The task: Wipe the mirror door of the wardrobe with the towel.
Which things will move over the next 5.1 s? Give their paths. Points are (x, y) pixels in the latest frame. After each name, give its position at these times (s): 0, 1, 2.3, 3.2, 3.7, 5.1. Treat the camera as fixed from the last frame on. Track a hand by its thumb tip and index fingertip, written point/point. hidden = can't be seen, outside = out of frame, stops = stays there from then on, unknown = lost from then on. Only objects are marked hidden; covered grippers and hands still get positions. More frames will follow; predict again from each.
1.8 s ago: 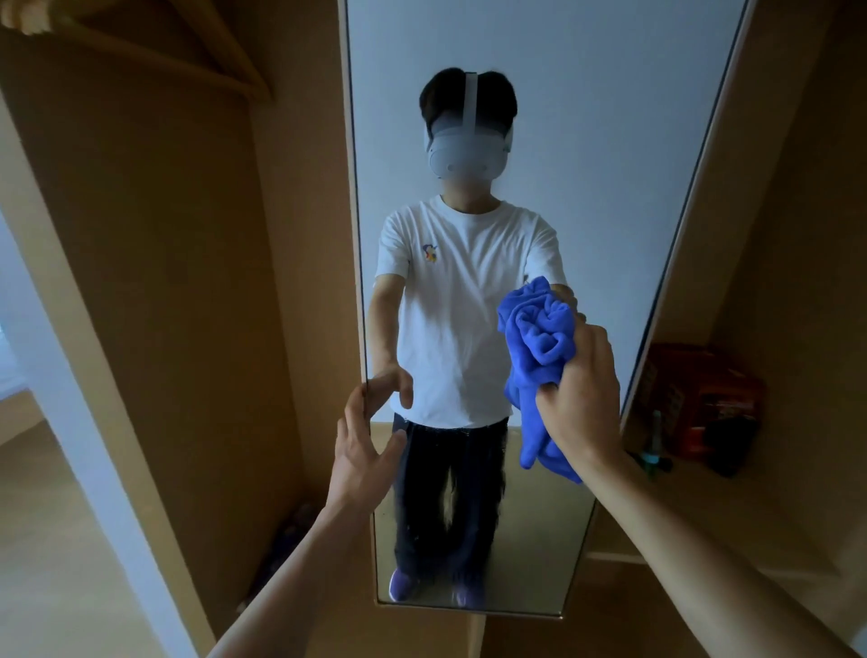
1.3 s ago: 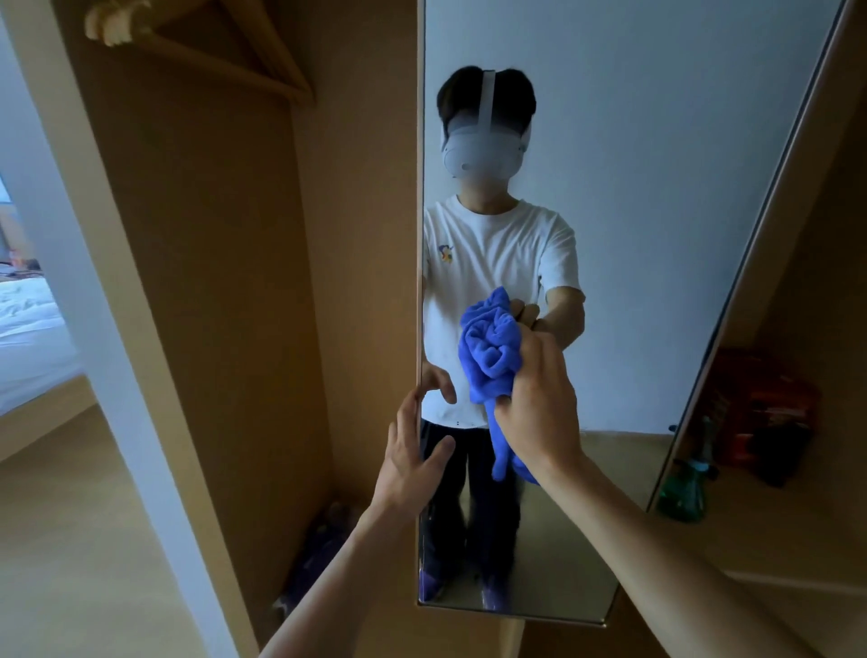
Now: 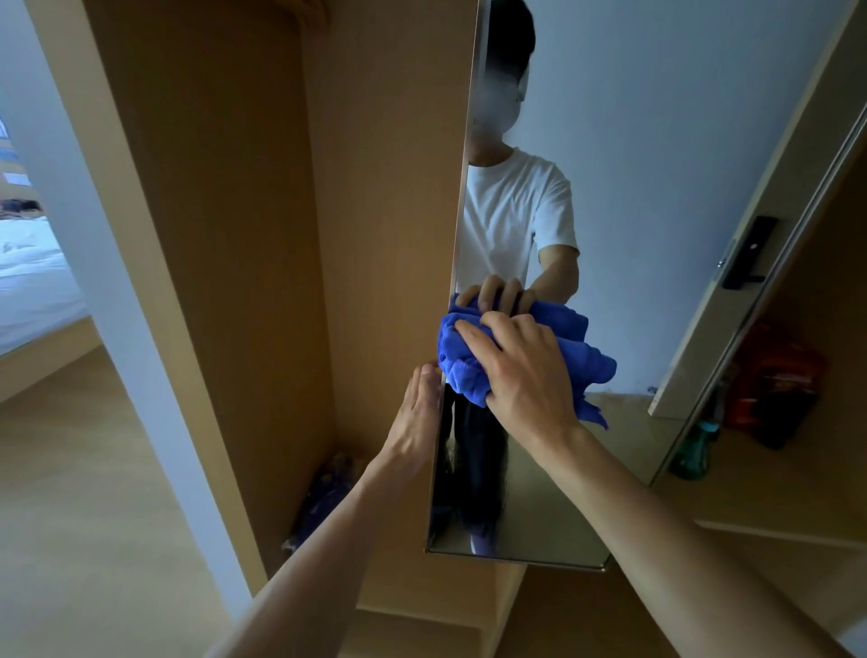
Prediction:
blue towel: (515, 366) (558, 364) (609, 376) (641, 400) (663, 409) (676, 454)
left hand: (428, 360)/(462, 368) (435, 383)/(444, 372) (483, 424)/(432, 386) (486, 430)/(432, 390) (486, 430)/(431, 392) (482, 437)/(430, 398)
right hand: (483, 371)/(466, 323) (522, 360)/(504, 325) (566, 375)/(551, 344) (601, 404)/(584, 369) (629, 411)/(598, 378) (646, 469)/(627, 424)

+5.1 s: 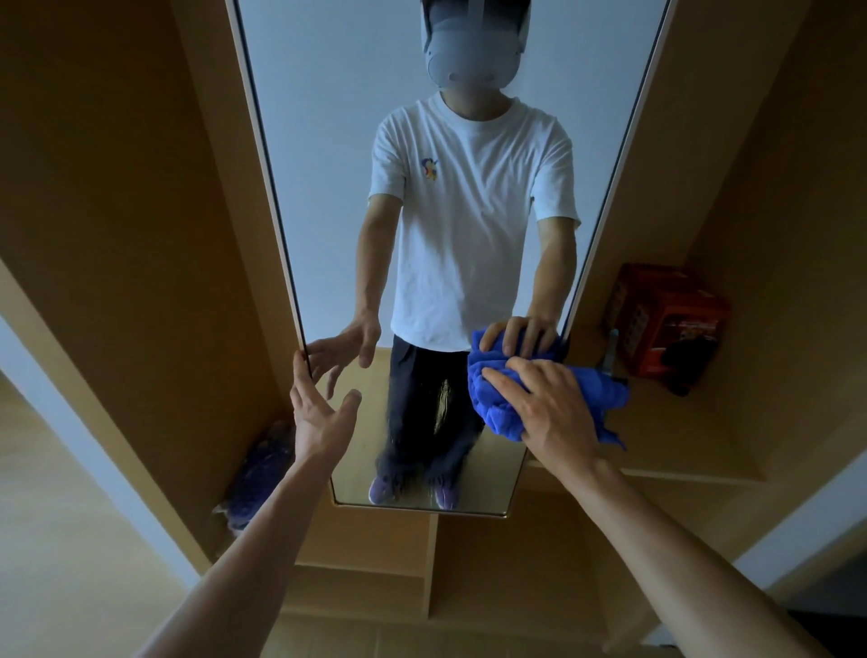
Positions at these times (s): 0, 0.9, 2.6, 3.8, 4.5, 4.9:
blue towel: (539, 396) (527, 374) (335, 377) (480, 378) (545, 378) (519, 365)
left hand: (352, 387)/(296, 350) (342, 391)/(303, 351) (298, 372)/(309, 364) (319, 394)/(311, 380) (322, 399)/(311, 389) (320, 406)/(310, 391)
right hand: (514, 413)/(493, 368) (519, 368)/(532, 354) (321, 384)/(335, 344) (479, 402)/(492, 356) (531, 365)/(560, 355) (500, 343)/(532, 343)

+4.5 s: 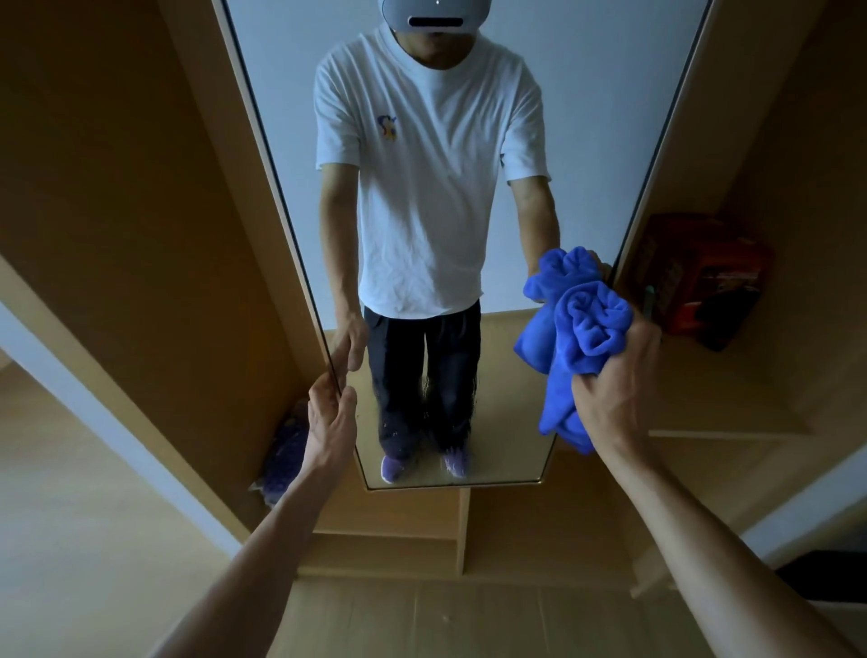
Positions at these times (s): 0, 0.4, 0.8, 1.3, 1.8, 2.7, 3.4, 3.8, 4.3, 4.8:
blue towel: (587, 346) (560, 334) (506, 329) (411, 337) (332, 358) (395, 371) (412, 421) (414, 427) (436, 385) (455, 431)
left hand: (351, 381)/(338, 371) (350, 388)/(336, 373) (345, 390)/(339, 375) (330, 392)/(339, 378) (319, 383)/(333, 376) (332, 380)/(347, 375) (320, 375)/(350, 381) (326, 375)/(346, 377) (328, 387)/(347, 385) (336, 390)/(347, 382)
right hand: (571, 333)/(602, 321) (539, 313)/(572, 310) (490, 317)/(519, 307) (402, 337)/(435, 301) (327, 371)/(348, 319) (372, 392)/(348, 338) (382, 441)/(362, 398) (384, 446)/(364, 402) (404, 395)/(392, 353) (426, 453)/(405, 412)

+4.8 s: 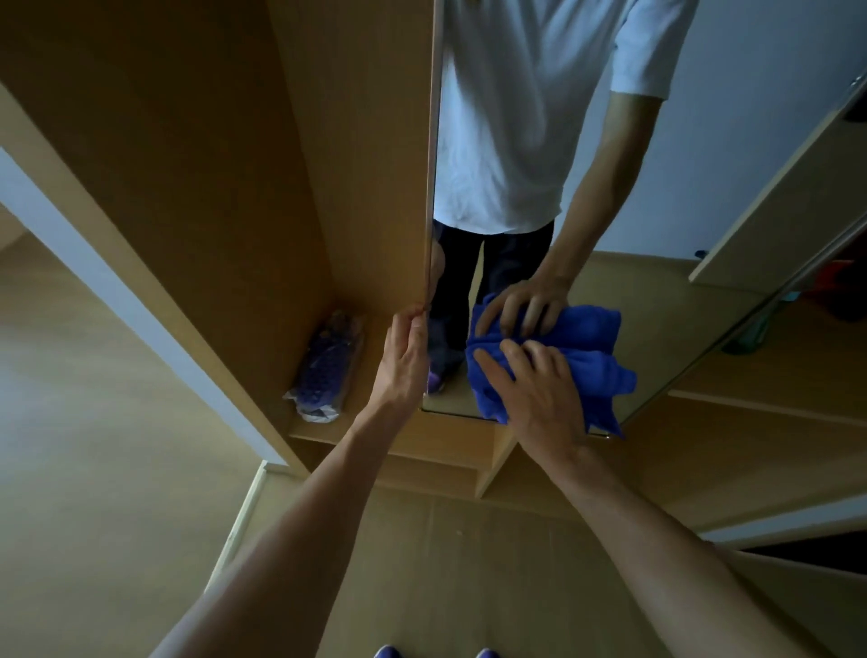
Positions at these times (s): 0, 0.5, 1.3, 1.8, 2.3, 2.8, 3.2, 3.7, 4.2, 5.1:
blue towel: (549, 380) (612, 346) (605, 384) (685, 345) (668, 360) (660, 386) (699, 364) (674, 394) (702, 360) (582, 345)
left hand: (417, 316)/(427, 306) (430, 332)/(421, 310) (431, 346)/(416, 316) (442, 350)/(419, 315) (458, 358)/(414, 323) (461, 367)/(415, 323) (460, 373)/(415, 326) (461, 372)/(414, 327) (457, 374)/(413, 326) (452, 388)/(420, 335)
right hand: (508, 399)/(491, 350) (559, 352)/(552, 300) (563, 394)/(540, 354) (626, 350)/(621, 297) (614, 370)/(598, 323) (615, 399)/(594, 348) (652, 370)/(634, 323) (638, 403)/(610, 368) (693, 380)/(722, 330) (573, 357)/(596, 316)

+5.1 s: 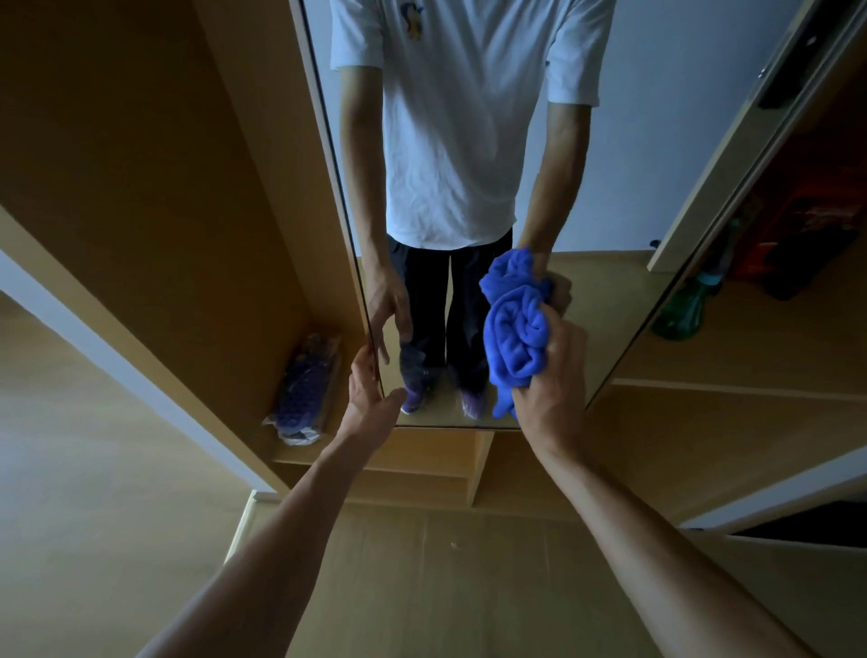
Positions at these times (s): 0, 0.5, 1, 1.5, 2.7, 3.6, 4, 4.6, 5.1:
blue towel: (516, 342) (379, 354) (398, 360) (557, 359) (520, 359) (384, 370) (403, 366) (428, 367) (430, 372)
left hand: (405, 395)/(374, 348) (373, 357)/(387, 352) (368, 352)/(385, 345) (380, 360)/(370, 345) (383, 366)/(375, 354) (368, 361)/(374, 347) (367, 360)/(385, 357) (364, 367)/(383, 349) (359, 377)/(380, 372)
right hand: (509, 354)/(526, 314) (374, 365)/(399, 320) (394, 370)/(416, 331) (542, 363)/(564, 351) (512, 356)/(521, 360) (374, 370)/(387, 358) (388, 383)/(416, 335) (402, 376)/(395, 337) (411, 377)/(396, 348)

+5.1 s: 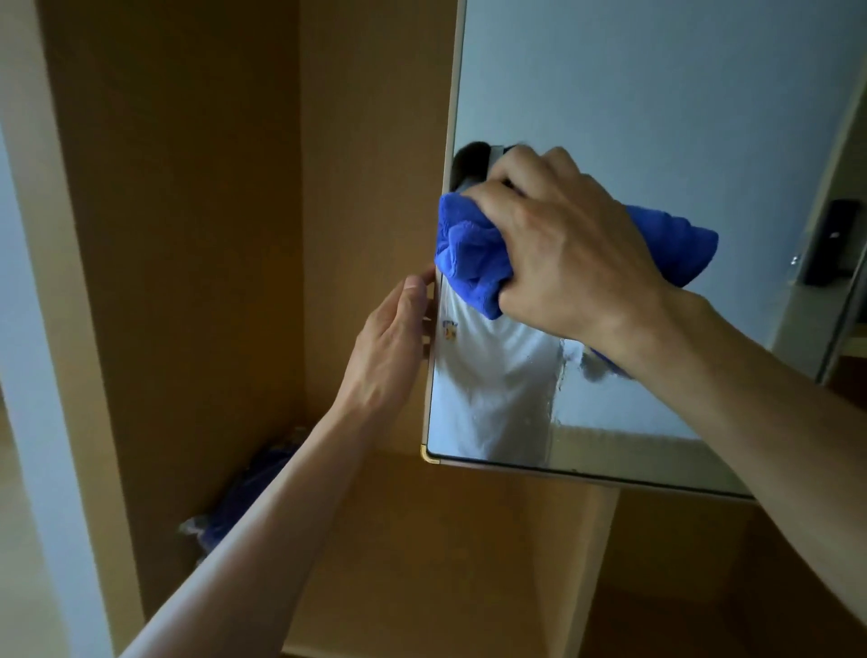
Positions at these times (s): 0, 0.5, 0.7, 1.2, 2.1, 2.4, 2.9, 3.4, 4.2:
blue towel: (542, 258) (534, 362) (535, 377) (575, 272) (606, 369) (663, 248) (666, 411) (772, 268) (778, 400)
left hand: (413, 268)/(452, 264) (413, 276)/(446, 268) (422, 281)/(461, 275) (423, 291)/(456, 279) (464, 338)/(452, 292) (468, 338)/(444, 295) (475, 351)/(430, 301) (508, 348)/(430, 302) (511, 354)/(431, 298)
right hand: (509, 262)/(485, 215) (489, 379)/(469, 339) (487, 397)/(457, 354) (542, 281)/(512, 230) (574, 381)/(537, 335) (617, 247)/(594, 199) (634, 430)/(595, 389) (738, 259)/(690, 208) (748, 397)/(691, 362)

